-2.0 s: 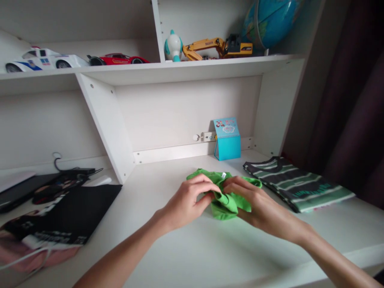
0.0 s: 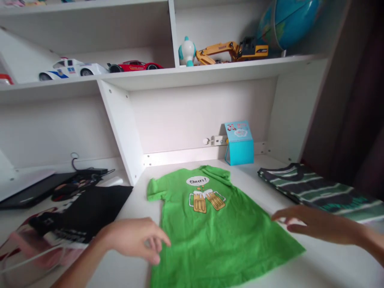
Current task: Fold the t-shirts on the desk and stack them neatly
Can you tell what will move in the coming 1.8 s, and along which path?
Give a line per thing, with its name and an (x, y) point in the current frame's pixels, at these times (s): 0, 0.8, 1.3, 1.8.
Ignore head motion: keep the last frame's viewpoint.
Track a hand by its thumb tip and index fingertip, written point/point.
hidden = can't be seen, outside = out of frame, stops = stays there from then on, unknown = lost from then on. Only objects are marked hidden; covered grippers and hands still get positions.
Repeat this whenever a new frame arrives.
green t-shirt with beer mug print: (213, 224) (209, 217) (210, 221) (209, 222)
left hand: (165, 253)/(174, 241) (185, 184)/(180, 177) stops
right hand: (283, 219)/(269, 214) (222, 174)/(224, 174) (240, 166)/(240, 161) (204, 181)/(206, 173)

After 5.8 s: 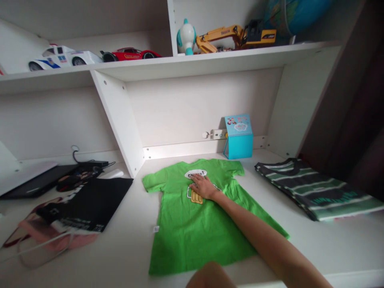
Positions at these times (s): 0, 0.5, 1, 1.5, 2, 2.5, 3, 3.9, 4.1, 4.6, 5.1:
green t-shirt with beer mug print: (207, 218) (207, 218) (207, 218) (210, 204) (221, 202) (222, 205) (218, 205) (217, 213) (216, 212) (215, 217) (208, 213)

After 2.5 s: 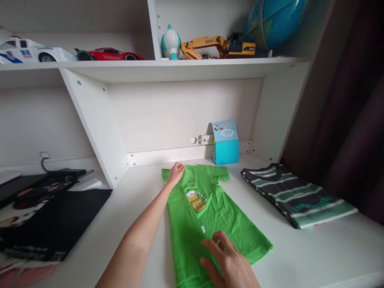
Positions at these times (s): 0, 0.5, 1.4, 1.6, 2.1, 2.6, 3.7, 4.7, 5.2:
green t-shirt with beer mug print: (207, 218) (202, 219) (202, 225) (201, 225) (200, 230) (192, 228) stops
left hand: (185, 167)/(185, 165) (177, 185)/(174, 177) (178, 187)/(178, 179) (177, 187)/(177, 178) (171, 181)/(172, 175) (174, 184)/(169, 177) (175, 185)/(168, 176) unknown
right hand: (205, 259)/(199, 247) (171, 282)/(157, 265) (214, 162)/(215, 164) (191, 164)/(193, 161) (192, 194)/(193, 191) (206, 248)/(200, 244) (180, 180)/(183, 173) unknown

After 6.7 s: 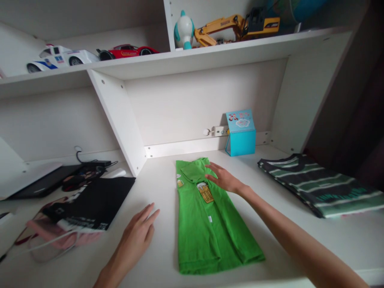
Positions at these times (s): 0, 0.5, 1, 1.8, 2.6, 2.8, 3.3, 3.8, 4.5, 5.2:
left hand: (150, 224)/(160, 211) (152, 207)/(163, 197) (158, 194)/(160, 202) (156, 198)/(158, 205) stops
right hand: (205, 176)/(205, 166) (235, 194)/(229, 185) (239, 195)/(235, 186) (240, 195)/(237, 186) (241, 196)/(236, 187) (241, 196)/(236, 187) (242, 195)/(237, 187) (247, 197)/(237, 188) stops

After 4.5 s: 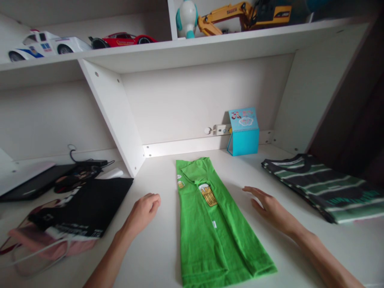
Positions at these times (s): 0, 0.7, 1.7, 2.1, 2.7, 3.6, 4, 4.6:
green t-shirt with beer mug print: (214, 218) (214, 218) (213, 223) (211, 212) (209, 200) (214, 189) (223, 216) (217, 209)
left hand: (157, 201)/(159, 209) (156, 201)/(159, 209) outside/(209, 267) unknown
right hand: (254, 201)/(243, 190) (253, 201)/(243, 193) outside/(236, 242) unknown

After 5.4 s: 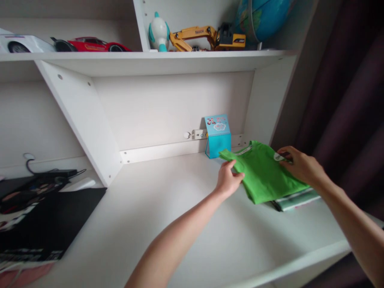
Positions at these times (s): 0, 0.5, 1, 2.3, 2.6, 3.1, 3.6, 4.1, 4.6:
green t-shirt with beer mug print: (267, 172) (264, 175) (254, 184) stops
black t-shirt with white lettering: (45, 224) (45, 224) (45, 224) (187, 210) (194, 226) (228, 250) (211, 206) (183, 155) (190, 226)
left hand: (244, 174)/(237, 160) (253, 189)/(248, 177) (137, 192)/(139, 189) (188, 235)/(202, 212) outside/(225, 255) (209, 254)/(200, 235) (149, 153)/(147, 155) (104, 157)/(112, 153) (165, 200)/(169, 196)

